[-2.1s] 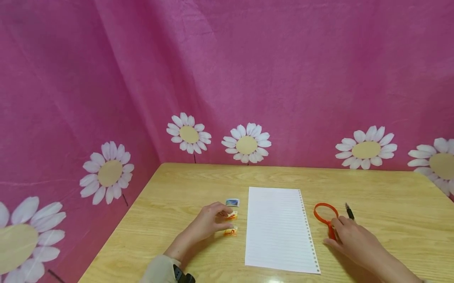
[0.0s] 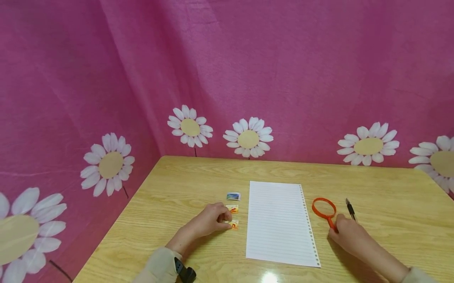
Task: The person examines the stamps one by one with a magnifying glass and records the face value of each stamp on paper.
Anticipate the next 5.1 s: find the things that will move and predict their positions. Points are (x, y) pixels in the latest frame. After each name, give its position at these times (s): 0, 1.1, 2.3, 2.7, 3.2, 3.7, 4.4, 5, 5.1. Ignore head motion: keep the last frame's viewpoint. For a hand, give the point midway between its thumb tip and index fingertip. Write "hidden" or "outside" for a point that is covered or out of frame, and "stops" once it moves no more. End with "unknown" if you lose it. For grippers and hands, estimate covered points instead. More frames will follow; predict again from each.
orange magnifying glass: (326, 213) (325, 214) (319, 210) (318, 211) (313, 212) (308, 215) (299, 216) (289, 218) (287, 219)
right hand: (332, 224) (336, 225) (330, 218) (333, 220) (326, 218) (323, 221) (316, 222) (307, 224) (305, 224)

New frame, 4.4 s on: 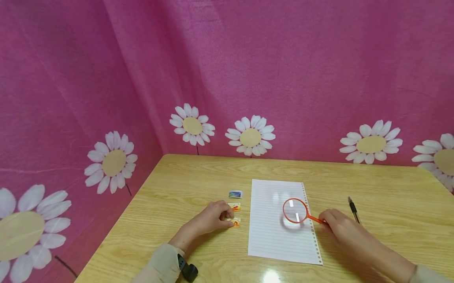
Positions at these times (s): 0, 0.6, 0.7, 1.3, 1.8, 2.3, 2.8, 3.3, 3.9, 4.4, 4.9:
orange magnifying glass: (302, 214) (291, 216) (289, 217) (281, 220) (275, 221) (271, 222) (267, 223) (262, 223) (254, 222) (250, 222) (248, 223)
right hand: (318, 220) (309, 221) (307, 222) (300, 224) (294, 223) unknown

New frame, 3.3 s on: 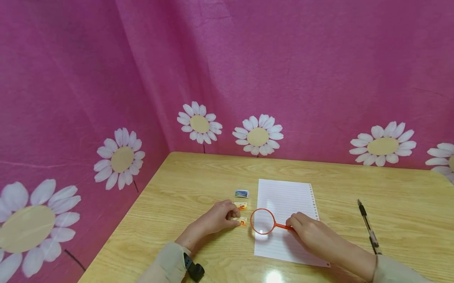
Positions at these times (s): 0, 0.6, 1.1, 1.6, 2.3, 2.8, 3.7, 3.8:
orange magnifying glass: (270, 223) (261, 222) (257, 223) (255, 223) (255, 223) (255, 224) (259, 224) (261, 224)
right hand: (288, 224) (281, 223) (276, 224) (274, 223) (272, 223) (273, 223) (279, 224) (280, 224)

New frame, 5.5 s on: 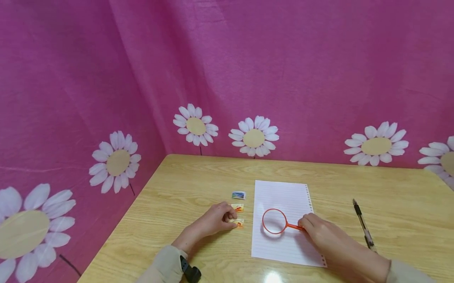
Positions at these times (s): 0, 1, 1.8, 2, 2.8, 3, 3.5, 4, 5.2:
orange magnifying glass: (281, 223) (300, 223) (317, 224) (322, 224) (336, 222) (337, 221) (336, 215) (338, 207) (337, 209)
right hand: (300, 222) (318, 227) (335, 229) (339, 231) (354, 231) (356, 231) (355, 227) (351, 221) (347, 219)

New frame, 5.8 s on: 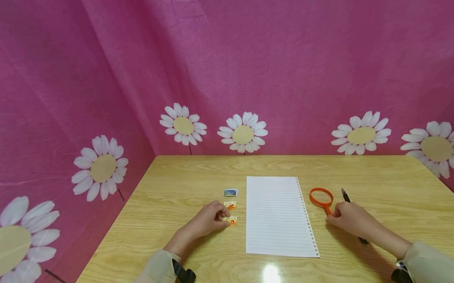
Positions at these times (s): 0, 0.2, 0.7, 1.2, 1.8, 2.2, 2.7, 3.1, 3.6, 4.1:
black pen: (354, 214) (354, 214) (354, 214) (354, 214) (354, 214) (354, 214) (361, 217) (362, 215) (361, 214) (364, 217)
left hand: (232, 217) (232, 217) (232, 217) (234, 216) (240, 222) (243, 225) (247, 234) (250, 238) stops
right hand: (329, 217) (328, 218) (327, 219) (328, 211) (336, 200) (339, 196) (342, 193) stops

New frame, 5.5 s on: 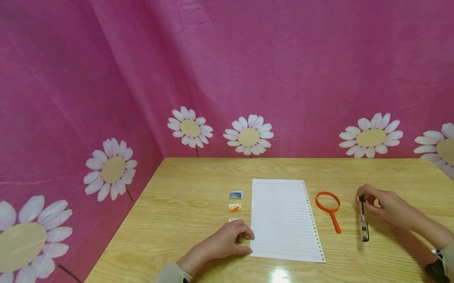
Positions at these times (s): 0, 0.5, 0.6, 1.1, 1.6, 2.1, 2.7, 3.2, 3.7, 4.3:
black pen: (363, 218) (382, 182) (384, 175) (383, 190) (374, 199) (351, 200) (308, 199) (290, 197) (283, 195) (281, 197)
right hand: (356, 198) (354, 181) (354, 181) (351, 189) (341, 199) (324, 201) (290, 204) (276, 203) (270, 201) (269, 202)

